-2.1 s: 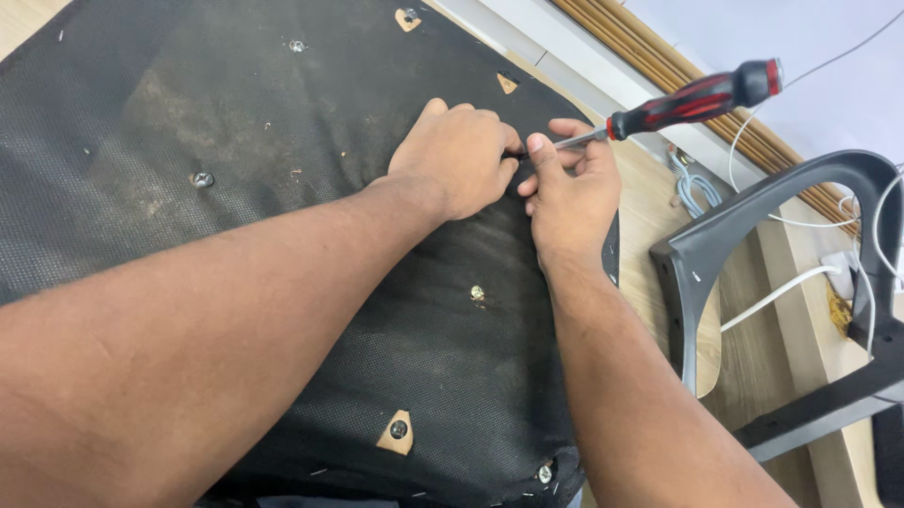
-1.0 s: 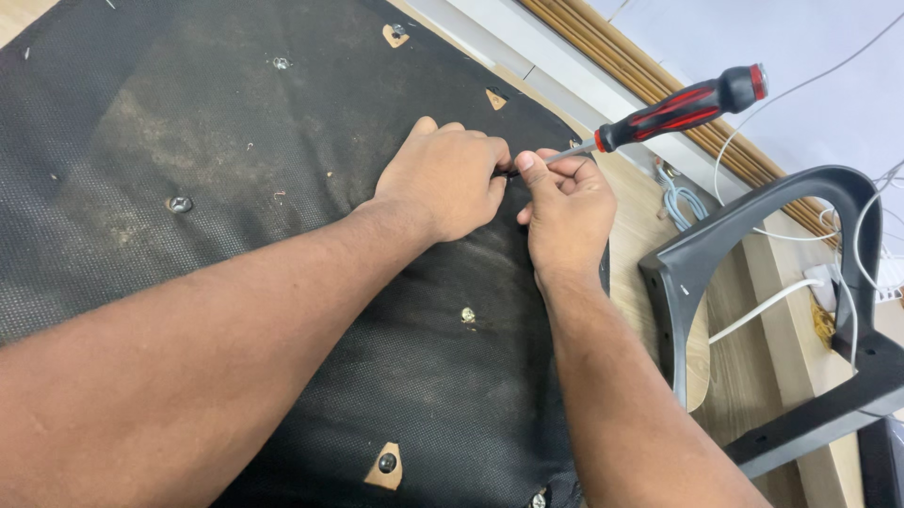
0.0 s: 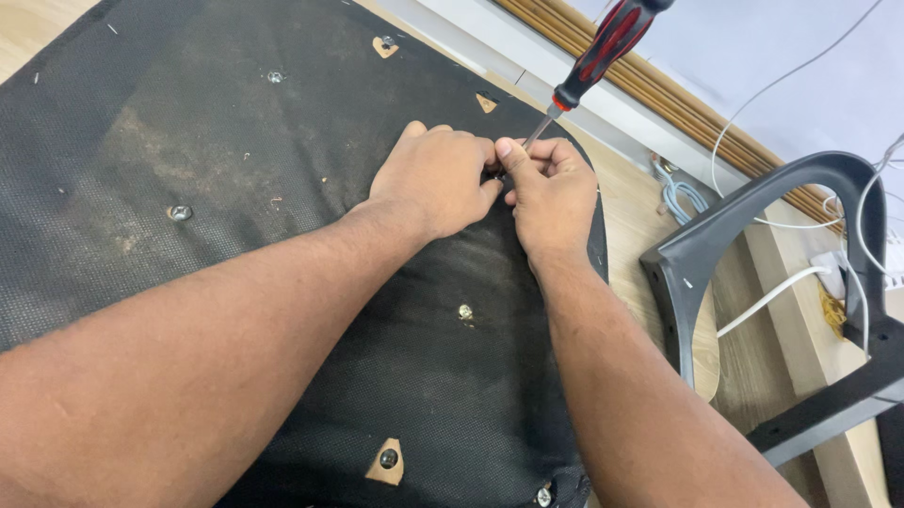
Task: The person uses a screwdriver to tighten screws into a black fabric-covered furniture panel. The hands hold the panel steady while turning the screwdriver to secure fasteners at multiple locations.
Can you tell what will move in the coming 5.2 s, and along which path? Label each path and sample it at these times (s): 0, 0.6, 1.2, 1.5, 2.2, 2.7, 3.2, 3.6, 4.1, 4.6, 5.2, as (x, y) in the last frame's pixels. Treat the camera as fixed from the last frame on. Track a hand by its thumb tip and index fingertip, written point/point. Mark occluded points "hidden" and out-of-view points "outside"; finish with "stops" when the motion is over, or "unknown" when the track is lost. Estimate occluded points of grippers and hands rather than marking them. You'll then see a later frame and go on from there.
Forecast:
red and black screwdriver: (586, 71) (601, 88) (611, 84) (605, 81) (603, 82) (616, 93) (614, 93) (608, 88) (612, 91) (617, 93) (607, 91)
right hand: (506, 144)/(512, 155) (514, 143)/(510, 138) (521, 144)/(517, 146) (525, 143)/(525, 148) (524, 144)/(518, 141) (529, 144)/(531, 137) (536, 140)/(528, 133) (531, 139)/(531, 144) (531, 139)/(526, 145) (539, 139)/(534, 135) (523, 143)/(524, 145)

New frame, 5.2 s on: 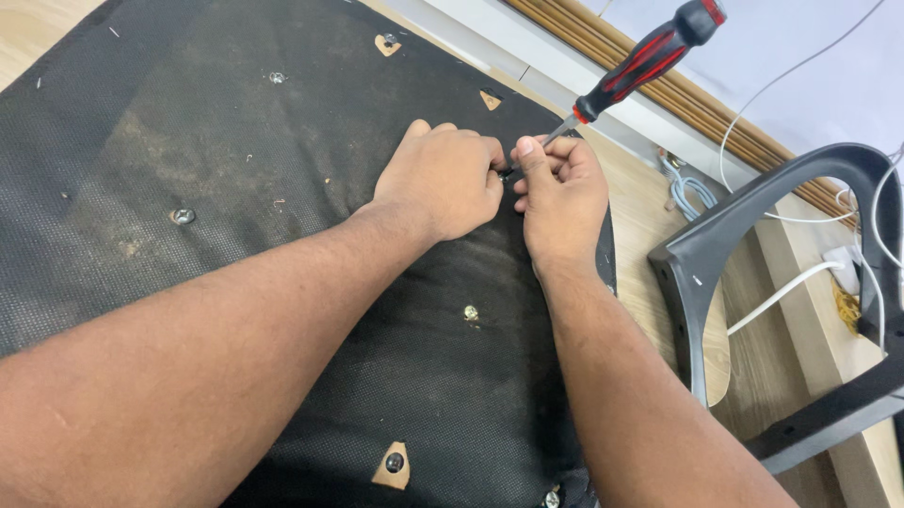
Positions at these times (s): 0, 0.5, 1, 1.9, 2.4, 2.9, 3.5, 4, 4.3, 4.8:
red and black screwdriver: (612, 87) (624, 95) (621, 94) (625, 92) (616, 89) (604, 84) (611, 91) (603, 79) (599, 74) (593, 77)

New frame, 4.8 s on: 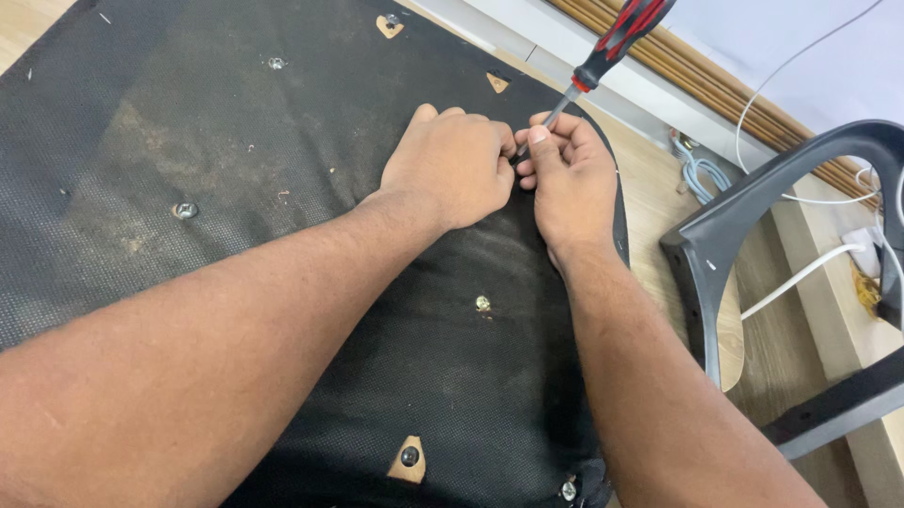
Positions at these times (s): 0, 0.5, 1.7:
red and black screwdriver: (605, 55) (631, 79) (615, 65)

